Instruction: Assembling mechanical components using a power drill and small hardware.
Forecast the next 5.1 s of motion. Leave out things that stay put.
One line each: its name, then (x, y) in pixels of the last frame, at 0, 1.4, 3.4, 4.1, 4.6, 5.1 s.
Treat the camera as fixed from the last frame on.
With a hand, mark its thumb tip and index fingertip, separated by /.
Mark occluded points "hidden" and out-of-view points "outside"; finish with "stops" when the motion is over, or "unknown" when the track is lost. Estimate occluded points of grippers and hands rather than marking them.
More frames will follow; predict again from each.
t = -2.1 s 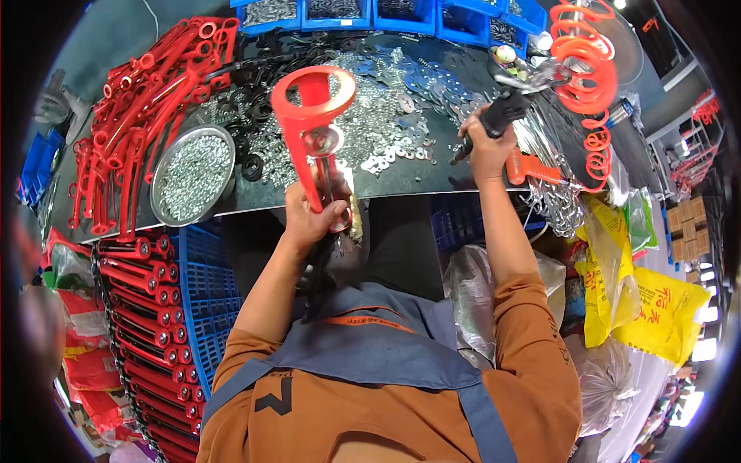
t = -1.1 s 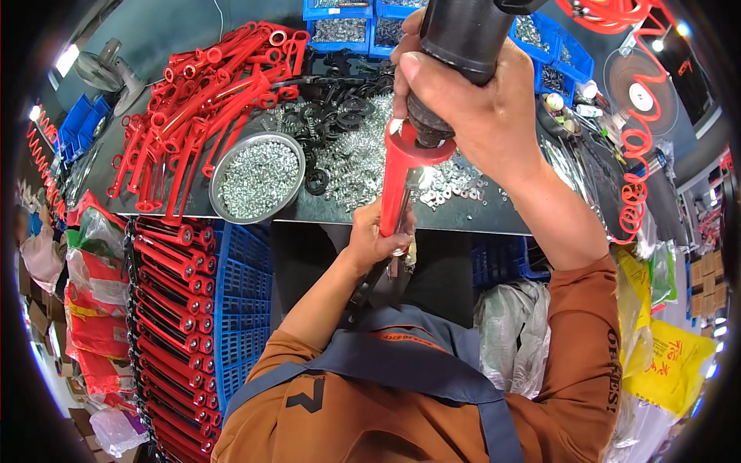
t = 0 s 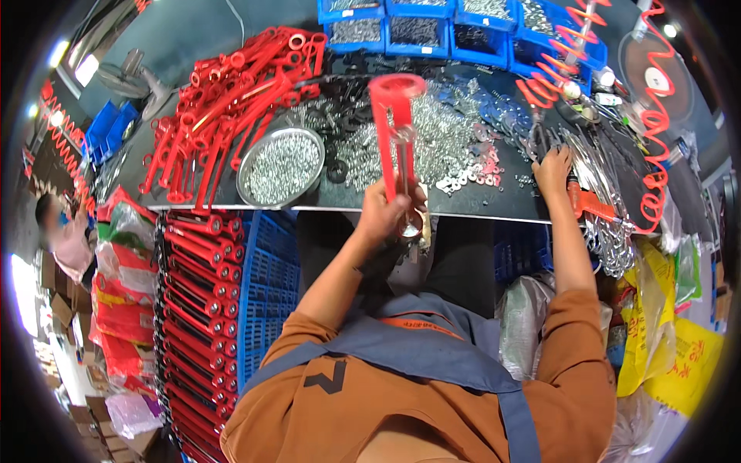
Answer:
red caulking gun with black handle: (397, 156) (200, 261) hidden hidden hidden hidden
black caulking gun handle: hidden hidden (352, 249) (373, 246) (357, 253) (369, 265)
left hand: (402, 196)/(411, 182) (179, 259)/(178, 244) (357, 245)/(347, 209) (383, 243)/(373, 228) (357, 236)/(354, 229) (369, 237)/(366, 230)
right hand: (531, 158)/(549, 146) (364, 280)/(359, 270) (486, 158)/(484, 150) (392, 248)/(392, 235) (483, 154)/(486, 144) (425, 231)/(422, 222)

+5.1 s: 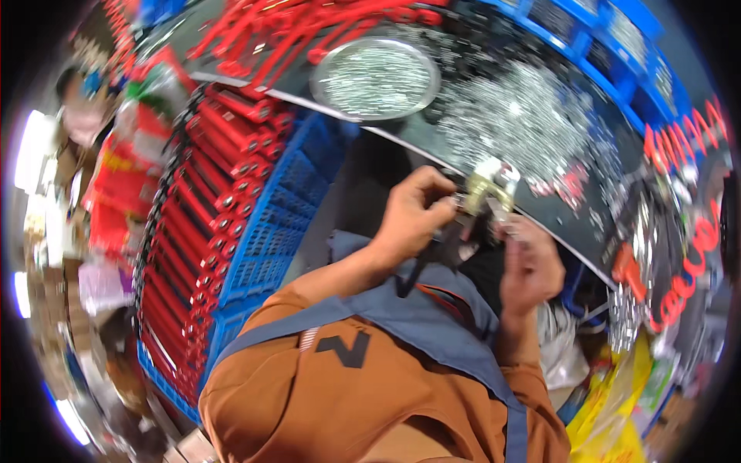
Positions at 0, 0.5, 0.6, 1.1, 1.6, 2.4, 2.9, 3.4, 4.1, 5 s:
black caulking gun handle: (438, 231) (436, 240) (437, 245) (418, 198) (458, 248) (455, 249) (459, 251) (463, 247) (462, 241) (435, 211)
small flat metal plate: hidden (463, 227) (461, 222) (425, 168) (466, 218) (469, 224) (472, 223) (471, 223) (481, 214) (460, 198)
hooked steel rod: hidden hidden hidden hidden (585, 316) (595, 340) (585, 353) (584, 320) (640, 337) (486, 235)
left hand: (452, 202)/(451, 193) (454, 215)/(452, 212) (460, 215)/(458, 210) (424, 191)/(427, 147) (467, 233)/(469, 187) (470, 230)/(474, 202) (472, 229)/(476, 200) (472, 231)/(475, 199) (479, 227)/(480, 193) (454, 205)/(449, 181)
right hand: (516, 231)/(522, 221) (471, 252)/(476, 233) (468, 255)/(475, 237) (589, 313)/(597, 316) (574, 327)/(574, 330) (573, 336)/(572, 340) (575, 339)/(572, 340) (570, 332)/(569, 334) (613, 351)/(609, 348) (518, 301)/(508, 259)

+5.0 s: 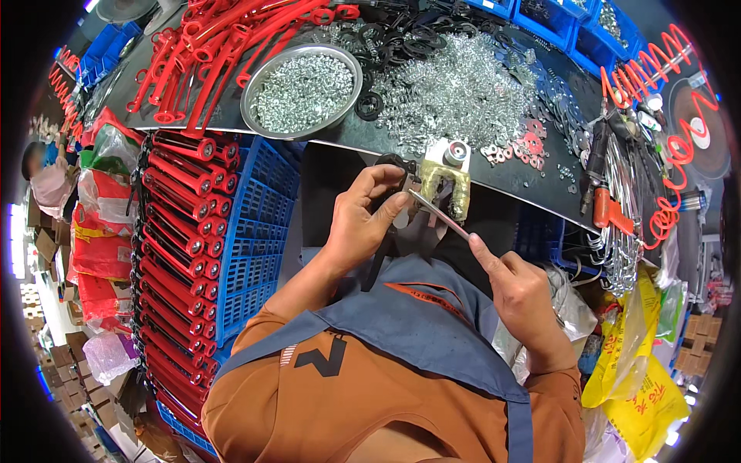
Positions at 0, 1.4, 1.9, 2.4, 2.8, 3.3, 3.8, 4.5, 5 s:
black caulking gun handle: (388, 208) (349, 197) (367, 178) (414, 176) (399, 195) (415, 219) (411, 217) (436, 214) (447, 219)
hooked steel rod: (446, 219) hidden (462, 245) (486, 264) (487, 257) (475, 262) (466, 272) (484, 269) (486, 272)
small silver washer: hidden hidden (486, 151) (490, 181) hidden hidden hidden hidden hidden
left hand: (405, 198)/(394, 173) (399, 239)/(415, 177) (424, 193)/(426, 163) (464, 208)/(467, 177) (456, 222)/(459, 205) (450, 235)/(451, 225) (448, 238)/(451, 226) (474, 237)/(475, 224) (482, 236)/(476, 221)
right hand: (498, 276)/(474, 239) (447, 217)/(436, 200) (489, 153)/(496, 147) (495, 202)/(502, 194) (502, 218)/(510, 197) (486, 194)/(481, 186) (546, 93)/(542, 99) (566, 111)/(567, 114) (497, 168)/(497, 162)

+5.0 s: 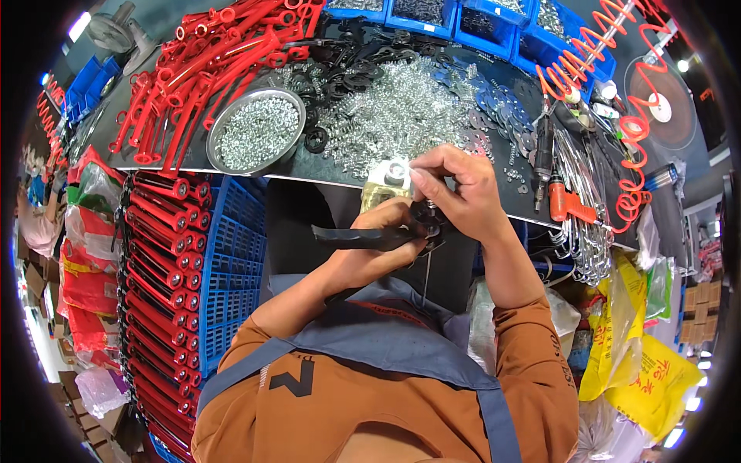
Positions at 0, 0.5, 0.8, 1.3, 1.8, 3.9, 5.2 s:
black caulking gun handle: (394, 235) (386, 243) (386, 245) (376, 234) (382, 237) (378, 248) (378, 248)
left hand: (417, 242)/(410, 230) (411, 243)/(434, 196) (402, 246)/(423, 215) (395, 237)/(397, 205) (377, 255)/(389, 210) (149, 170)/(144, 156) (379, 227)/(384, 180)
right hand: (414, 176)/(415, 171) (452, 218)/(422, 197) (439, 218)/(407, 209) (368, 148)/(365, 140) (386, 129)/(385, 134) (492, 142)/(495, 129) (435, 200)/(442, 194)

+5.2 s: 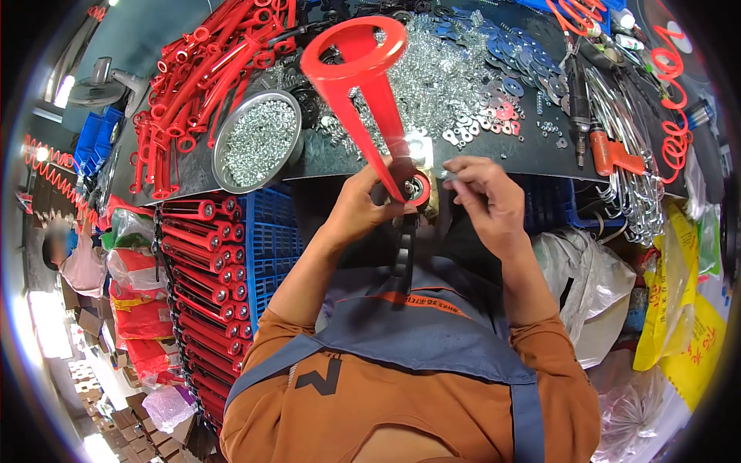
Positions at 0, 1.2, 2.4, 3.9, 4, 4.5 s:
orange power drill: (611, 155) (611, 155) (599, 214) (512, 179) (509, 178) (565, 178)
black caulking gun handle: (406, 237) (406, 237) (406, 237) (413, 248) (413, 247) (418, 254)
red caulking gun frame: (373, 116) (366, 112) (377, 104) (416, 118) (431, 124) (386, 124)
round metal plunger disc: (452, 179) (417, 188) stops
left hand: (408, 212)/(404, 160) (404, 212)/(401, 173) (277, 144)/(284, 131) (416, 221)/(421, 202) (415, 221)/(422, 201) (409, 222)/(425, 203)
right hand: (461, 177)/(468, 169) (453, 208)/(443, 194) (604, 242)/(559, 211) (496, 218)/(484, 186) (493, 215)/(481, 184) (461, 164)/(447, 158)

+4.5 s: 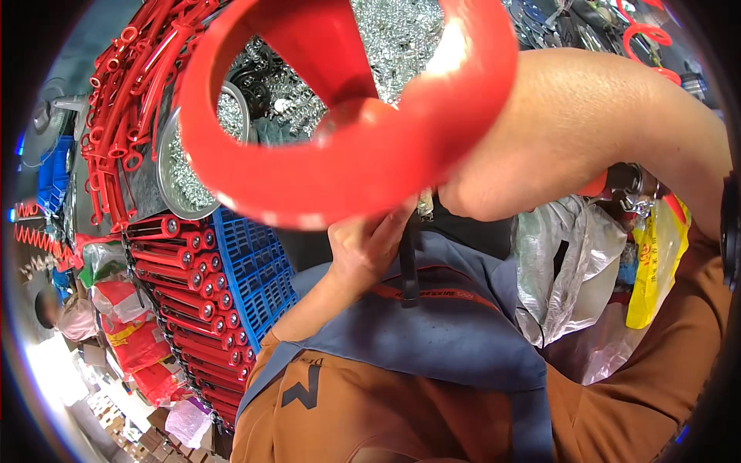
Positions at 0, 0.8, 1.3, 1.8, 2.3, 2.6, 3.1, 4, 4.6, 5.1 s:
orange power drill: (591, 185) (531, 268) (539, 272) (507, 274) (533, 215) (481, 185) (410, 161) (633, 156) (622, 141) (622, 141)
black caulking gun handle: (409, 255) (396, 252) (396, 252) (396, 252) (399, 238) (398, 242) (389, 251) (390, 241) (377, 253) (338, 281)
red caulking gun frame: (353, 116) (346, 128) (346, 128) (346, 128) (346, 128) (367, 107) (325, 110) (341, 99) (308, 101) (179, 229)
left hand: (392, 216)/(410, 196) (315, 229)/(325, 220) (343, 238)/(355, 235) (349, 239)/(366, 252) (380, 226)/(362, 203) (411, 204)/(384, 166) (410, 199)/(385, 165) (294, 175)/(255, 146) (344, 212)/(352, 129) (137, 296)/(167, 205)
right hand: (469, 176)/(444, 161) (518, 303)/(502, 265) (506, 313)/(493, 262) (485, 310)/(467, 265) (512, 259)/(498, 198) (502, 238)/(490, 211) (473, 217)/(441, 194) (626, 194)/(620, 161) (470, 194)/(468, 167) (418, 241)/(402, 288)

